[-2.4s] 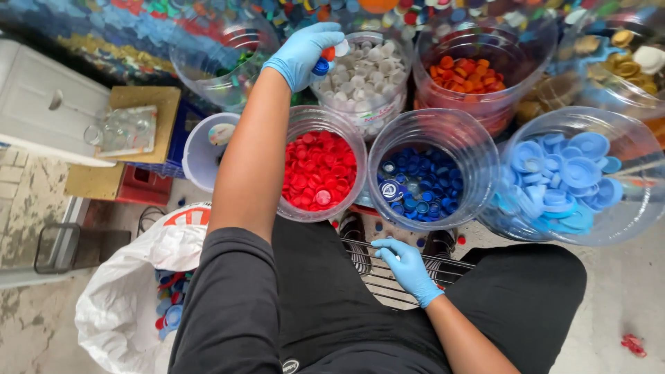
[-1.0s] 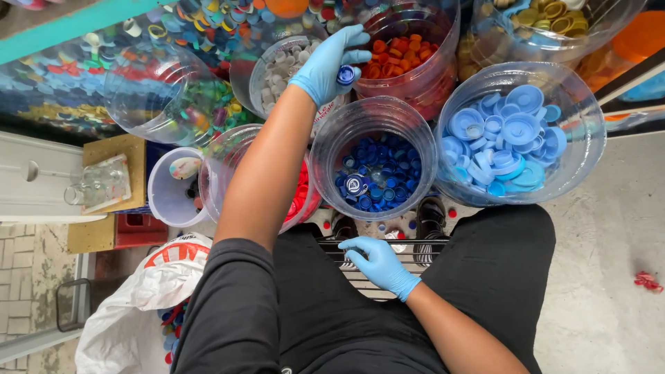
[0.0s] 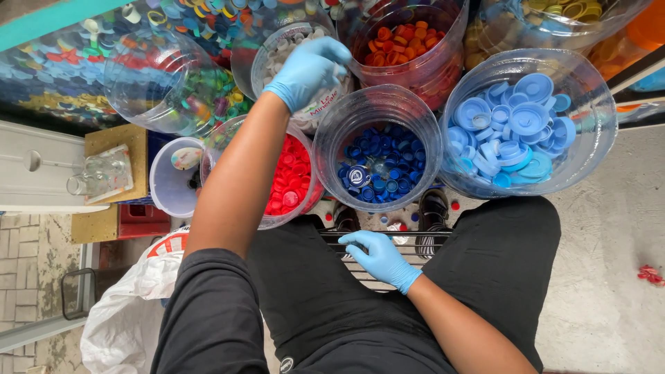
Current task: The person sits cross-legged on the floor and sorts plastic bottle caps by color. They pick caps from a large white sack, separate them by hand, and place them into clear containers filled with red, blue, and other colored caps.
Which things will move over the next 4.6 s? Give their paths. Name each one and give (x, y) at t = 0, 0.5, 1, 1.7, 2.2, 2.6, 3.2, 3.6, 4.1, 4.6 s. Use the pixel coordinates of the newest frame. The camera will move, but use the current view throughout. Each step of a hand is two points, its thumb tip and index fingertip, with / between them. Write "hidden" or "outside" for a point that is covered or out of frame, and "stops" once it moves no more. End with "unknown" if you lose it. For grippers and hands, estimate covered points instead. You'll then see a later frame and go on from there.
handful of mixed bottle caps: hidden hidden hidden hidden hidden (189, 302) (169, 327) (171, 323) (176, 315) (178, 320)
yellow bottle cap: hidden hidden hidden (201, 321) (201, 321) (205, 305) (180, 325) (184, 320) (191, 318) (197, 316)
large white sack of caps: (135, 312) (135, 312) (169, 318) (173, 308) stops
left hand: (330, 77)/(347, 59) (217, 110)/(205, 89) (166, 297)/(165, 295) (215, 259)/(206, 265) (225, 269)/(225, 269) (202, 293)/(191, 289) (168, 316)/(165, 314) (176, 308)/(166, 306) (192, 304)/(181, 306) (175, 307)/(179, 301)

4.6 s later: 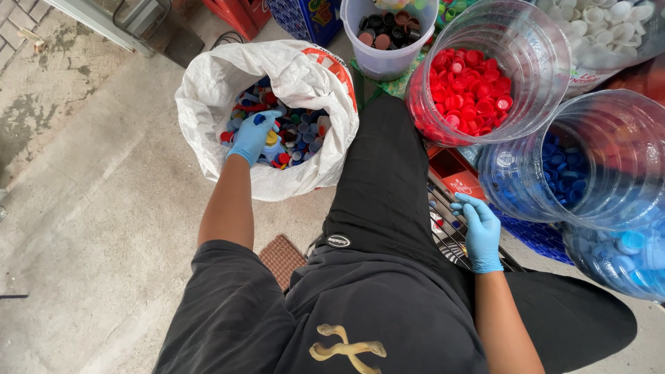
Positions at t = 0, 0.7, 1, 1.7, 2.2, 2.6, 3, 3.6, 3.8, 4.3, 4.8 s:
handful of mixed bottle caps: (264, 127) (294, 128) (384, 133) (550, 170) (582, 168) (592, 171) (593, 172) (576, 172) (580, 171) (578, 171) (575, 164)
yellow bottle cap: (271, 137) (292, 128) (381, 135) (562, 196) hidden hidden hidden hidden hidden hidden hidden
dark blue bottle cap: (259, 119) (285, 103) (381, 109) (546, 157) (584, 153) (594, 167) (601, 167) hidden hidden hidden hidden
red bottle cap: hidden (313, 111) (410, 120) (577, 166) (604, 163) (604, 166) (605, 168) (606, 172) (610, 177) hidden hidden
large light blue cap: hidden (289, 139) (376, 148) (516, 195) (543, 185) (539, 185) (536, 185) (530, 184) (535, 184) (544, 183) (560, 175)
left hand: (273, 115)/(276, 113) (310, 107)/(313, 104) (403, 114)/(408, 113) (572, 166)/(585, 163) (602, 164)/(620, 163) (606, 174)/(629, 170) (602, 173)/(629, 169) (595, 172)/(612, 170) (605, 173)/(634, 163) (624, 143)/(634, 155) (606, 119)/(614, 147)
right hand: (466, 203)/(458, 193) (467, 205)/(460, 194) (459, 205)/(455, 188) (557, 196)/(600, 185) outside (619, 178)/(643, 157) (592, 170)/(613, 163) (602, 176)/(635, 155) (601, 179)/(627, 165) (644, 172)/outside (578, 173)/(617, 154)

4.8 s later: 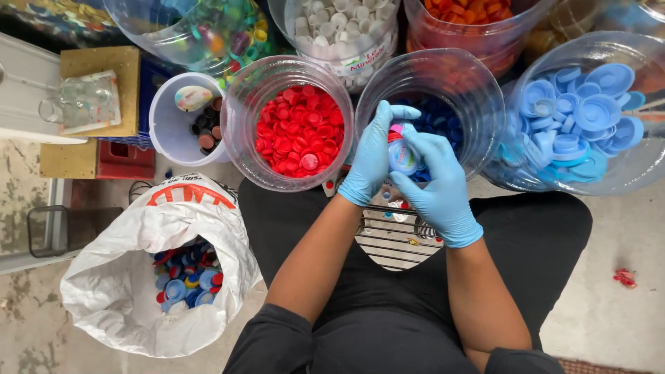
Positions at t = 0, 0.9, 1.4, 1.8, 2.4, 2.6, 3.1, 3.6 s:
handful of mixed bottle caps: (399, 148) (400, 146) (402, 147) (281, 138) (286, 146) (290, 147) (384, 180) hidden
large light blue cap: (403, 157) (457, 128) (604, 149) stops
magenta bottle cap: (396, 129) (400, 132) (395, 131) (279, 125) (288, 136) (291, 137) (391, 178) hidden
red bottle cap: (395, 137) (404, 143) (409, 142) (279, 133) hidden hidden hidden hidden
left hand: (386, 102)/(417, 111) (408, 138)/(412, 116) (413, 134)/(412, 120) (276, 104)/(286, 106) (282, 126)/(290, 112) (283, 123)/(296, 117) (378, 153)/(382, 169) (392, 202)/(370, 215)
right hand: (395, 166)/(405, 134) (492, 140)/(483, 115) (456, 153)/(463, 125) (459, 152)/(456, 131) (451, 155)/(443, 133) (441, 157)/(435, 135) (387, 184)/(397, 160) outside

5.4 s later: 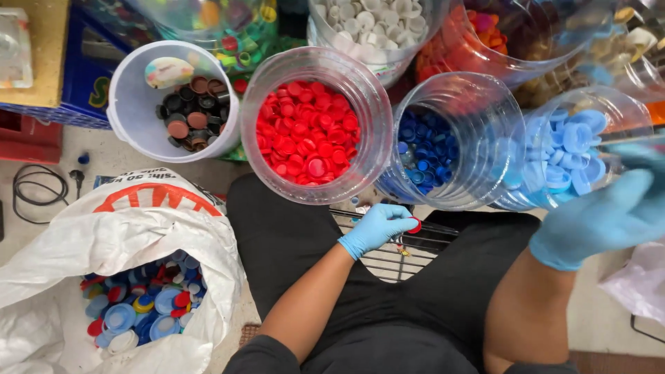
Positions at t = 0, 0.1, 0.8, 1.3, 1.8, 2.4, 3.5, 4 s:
handful of mixed bottle caps: (412, 224) (414, 229) (387, 233) (383, 222) (390, 226) (382, 224) (403, 219) (404, 218)
red bottle cap: (414, 225) (415, 229) (436, 234) hidden hidden hidden hidden hidden
orange bottle cap: hidden hidden hidden hidden hidden (438, 220) (406, 216) (407, 215)
left hand: (417, 225)/(415, 229) (419, 227)/(412, 234) (400, 204)/(412, 223) (373, 182)/(403, 202) (388, 191)/(412, 202) (385, 187)/(407, 205) (407, 209)/(409, 215) (406, 207)/(414, 219)
right hand: (613, 168)/(632, 146) (546, 195)/(538, 181) (425, 245)/(436, 216) (391, 229)/(390, 211) (388, 237)/(393, 222) (441, 227)/(430, 205) (492, 238)/(483, 207) (598, 212)/(601, 191)

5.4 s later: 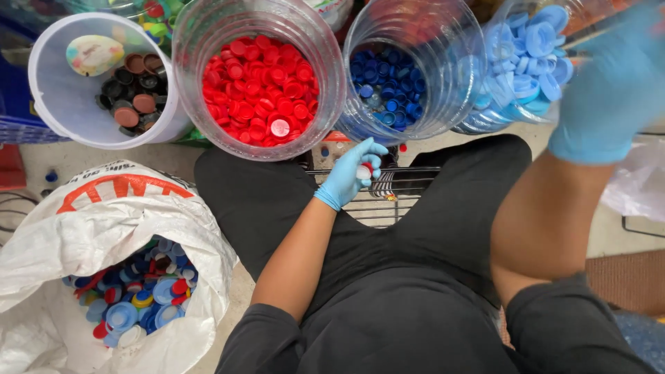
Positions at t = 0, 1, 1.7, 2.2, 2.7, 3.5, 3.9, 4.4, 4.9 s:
handful of mixed bottle caps: (365, 171) (373, 167) (371, 157) (372, 166) (383, 167) hidden hidden hidden hidden
white bottle cap: (363, 172) (383, 169) hidden hidden hidden hidden hidden hidden hidden
left hand: (372, 140)/(385, 150) (369, 137)/(388, 145) (377, 155)/(380, 144) (375, 156)/(383, 148) (389, 178)/(393, 157) (218, 130)/(189, 98) (113, 275)/(113, 276) (179, 239)/(152, 233) (149, 227)/(154, 232)
right hand: (628, 84)/(589, 68) (383, 168)/(377, 158) unknown

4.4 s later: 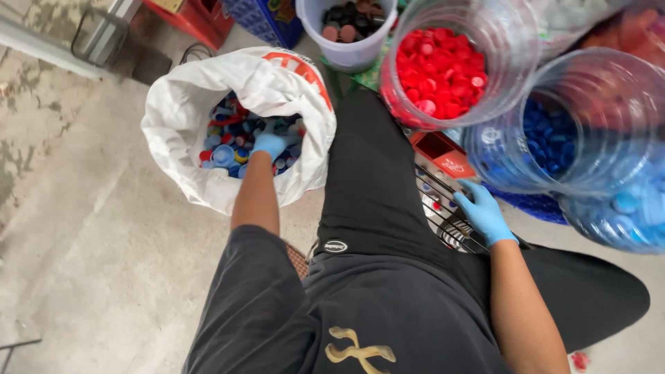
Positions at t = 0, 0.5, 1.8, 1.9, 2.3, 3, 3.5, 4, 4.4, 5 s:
left hand: (298, 137)/(283, 122) (285, 117)/(283, 124) (313, 135)/(302, 117) (304, 135)/(299, 121) (263, 132)/(252, 114) (297, 146)/(281, 140) (276, 115)/(264, 102) (251, 103)/(225, 89) (303, 125)/(284, 111) (288, 182)/(287, 175)
right hand: (451, 193)/(458, 181) (453, 195)/(455, 186) (457, 193)/(455, 187) (457, 194)/(455, 187) (460, 198)/(457, 192) stops

